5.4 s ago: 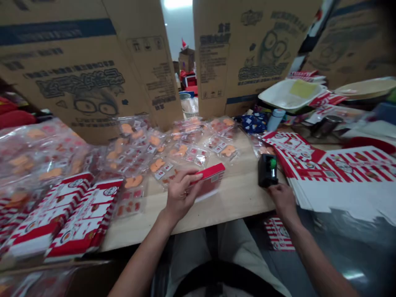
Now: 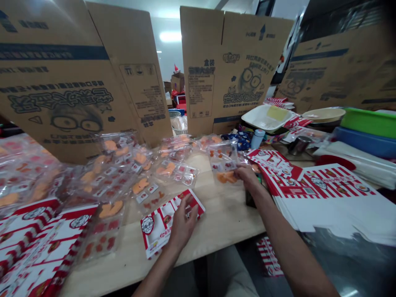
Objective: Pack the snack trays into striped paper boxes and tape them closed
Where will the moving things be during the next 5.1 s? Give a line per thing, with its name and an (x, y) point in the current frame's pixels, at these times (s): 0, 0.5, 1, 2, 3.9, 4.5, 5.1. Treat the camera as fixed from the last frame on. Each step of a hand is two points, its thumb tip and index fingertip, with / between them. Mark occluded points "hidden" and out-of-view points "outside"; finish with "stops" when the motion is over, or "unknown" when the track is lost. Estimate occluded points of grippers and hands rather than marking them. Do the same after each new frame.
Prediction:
small red striped paper box: (170, 221) (171, 227) (167, 225) (164, 213) hidden (166, 215) (166, 212)
clear wrapped snack tray: (224, 163) (191, 193) (219, 221) (210, 220) (164, 181) (158, 191) (158, 204)
left hand: (199, 207)/(193, 194) (181, 202)/(178, 196) (201, 213)/(200, 206) (172, 240)/(150, 192) unknown
right hand: (230, 172)/(227, 171) (226, 190)/(229, 173) (213, 208)/(210, 205) (215, 195)/(201, 182) (168, 151)/(158, 151) (181, 182)/(175, 183) (171, 211)/(167, 208)

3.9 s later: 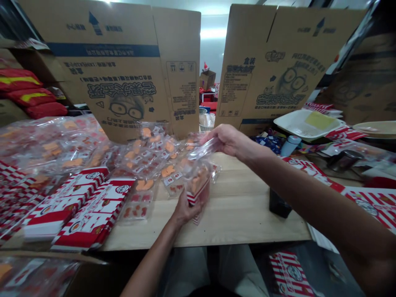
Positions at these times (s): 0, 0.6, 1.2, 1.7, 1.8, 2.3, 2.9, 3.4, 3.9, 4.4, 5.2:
small red striped paper box: hidden (196, 195) (197, 192) (196, 196) (195, 194) (199, 194) (205, 191) (205, 196) (206, 196) (206, 201) (203, 203)
clear wrapped snack tray: (200, 165) (194, 173) (192, 184) (191, 183) (190, 183) hidden hidden hidden hidden hidden hidden
right hand: (207, 139)/(198, 138) (215, 169)/(209, 169) (203, 192)/(198, 189) (204, 189)/(193, 179) (203, 190)/(194, 180) (213, 186)/(202, 181) (224, 194)/(226, 179) (224, 187)/(218, 187) (226, 193)/(221, 178) (226, 193)/(220, 192) (221, 194)/(212, 189)

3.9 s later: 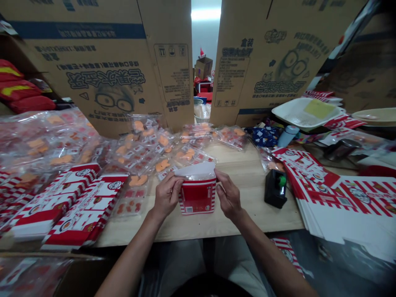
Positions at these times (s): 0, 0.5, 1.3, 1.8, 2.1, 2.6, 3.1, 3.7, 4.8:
small red striped paper box: (198, 192) (197, 197) (194, 200) (195, 204) (196, 202) (213, 199) (220, 199) (221, 200) (217, 201)
left hand: (180, 182)/(186, 183) (179, 191)/(179, 190) (188, 194)/(188, 187) (181, 205)/(188, 196) (184, 201)/(192, 193) (205, 190)/(209, 184) (213, 191)/(217, 185) (212, 198)/(217, 199) (211, 195)/(211, 199)
right hand: (219, 188)/(214, 173) (219, 188)/(212, 188) (213, 190)/(204, 185) (218, 200)/(208, 197) (222, 195)/(208, 193) (274, 192)/(270, 183) (287, 192)/(290, 194) (259, 208)/(255, 205) (222, 212)/(235, 186)

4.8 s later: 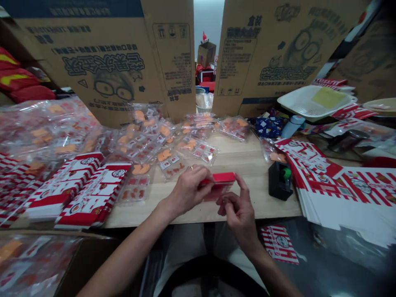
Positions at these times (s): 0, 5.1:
small red striped paper box: (217, 186) (98, 161)
large flat striped box blank: (338, 181) (183, 163)
left hand: (211, 181)/(211, 184) (169, 174)/(166, 168)
right hand: (222, 196)/(235, 173) (234, 162)/(228, 164)

